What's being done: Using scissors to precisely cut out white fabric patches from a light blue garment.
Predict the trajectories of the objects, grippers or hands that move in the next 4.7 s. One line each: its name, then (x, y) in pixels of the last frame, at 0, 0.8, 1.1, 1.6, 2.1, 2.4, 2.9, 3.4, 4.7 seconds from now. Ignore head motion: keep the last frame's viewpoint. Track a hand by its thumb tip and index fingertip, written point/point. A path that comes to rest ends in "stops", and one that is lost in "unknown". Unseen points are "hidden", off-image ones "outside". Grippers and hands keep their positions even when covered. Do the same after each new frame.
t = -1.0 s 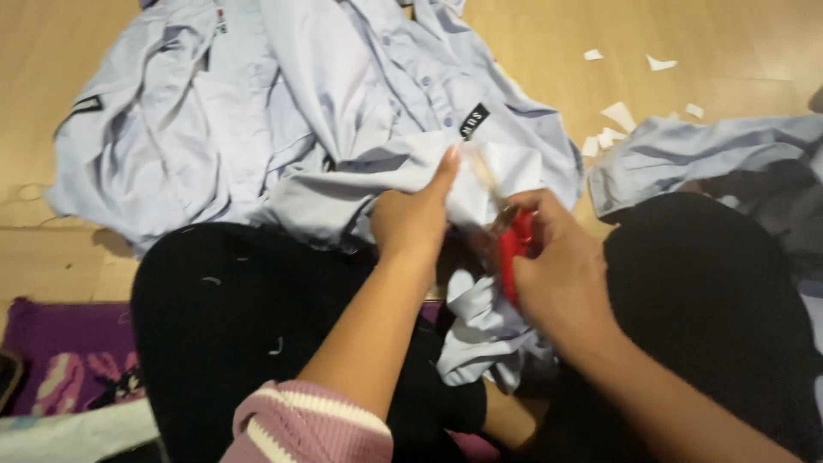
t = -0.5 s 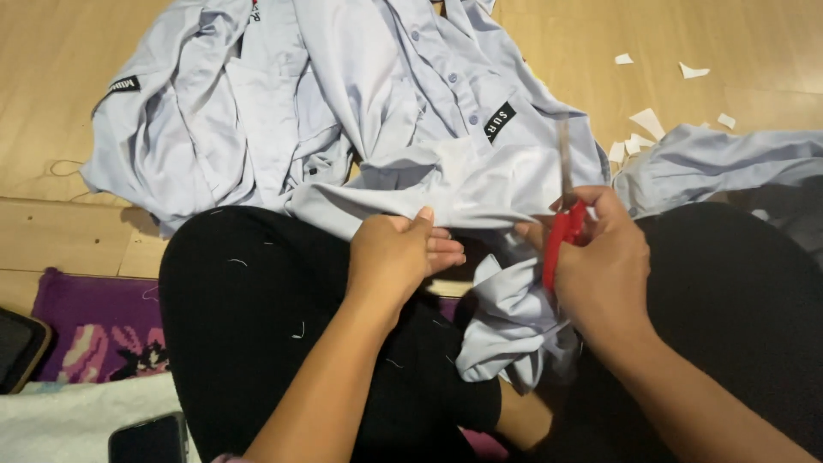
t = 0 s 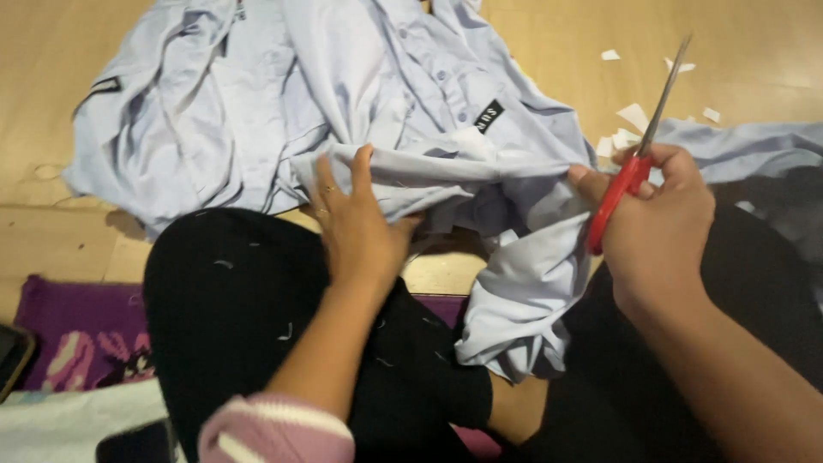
red-handled scissors: (638, 157) (497, 194) (516, 167) (446, 186) (504, 175) (494, 168) (487, 191) (536, 187) (486, 201)
light blue button-up shirt: (431, 135) (435, 134) (429, 138) (428, 136) (426, 136) (422, 138) (426, 139) (423, 146) (424, 151)
left hand: (415, 217)/(371, 154) (369, 166)/(381, 162) (378, 162)/(370, 189) (375, 172)/(387, 168) (386, 168)/(393, 183) (405, 197)/(373, 158) (422, 220)/(424, 206) (395, 201)/(393, 188) (437, 237)/(432, 226)
right hand: (573, 171)/(619, 165) (488, 217)/(502, 177) (509, 189)/(520, 164) (437, 215)/(457, 184) (470, 200)/(492, 179) (448, 195)/(479, 176) (441, 220)/(472, 198) (475, 210)/(511, 197) (480, 234)/(495, 210)

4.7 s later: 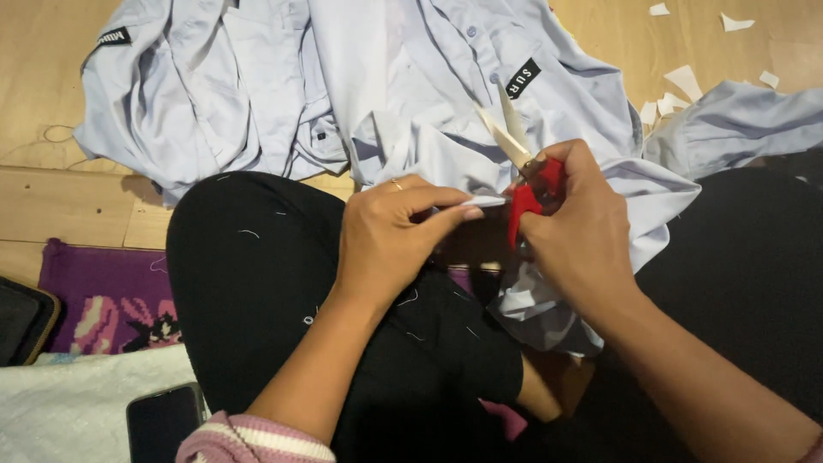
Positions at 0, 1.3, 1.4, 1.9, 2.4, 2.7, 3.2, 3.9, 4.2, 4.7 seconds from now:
red-handled scissors: (529, 170) (552, 139) (565, 134) (604, 129) (654, 126) (600, 185) (574, 217) (560, 208) (574, 200) (558, 178)
light blue button-up shirt: (463, 113) (460, 112) (459, 110) (464, 109) (478, 104) stops
left hand: (475, 208)/(470, 197) (459, 188)/(454, 179) (461, 190)/(456, 188) (456, 189)/(444, 189) (562, 160)/(550, 159) (514, 145)/(512, 156) (510, 133)/(505, 150) (507, 133)/(501, 147) (484, 125)/(479, 150) (474, 154)/(468, 170)
right hand: (519, 207)/(538, 180) (502, 162)/(541, 150) (509, 159)/(544, 142) (543, 151)/(578, 137) (584, 158)/(621, 133) (557, 223)/(596, 200) (582, 264)/(593, 216) (571, 241)/(580, 196) (558, 228)/(586, 193) (519, 208)/(546, 184)

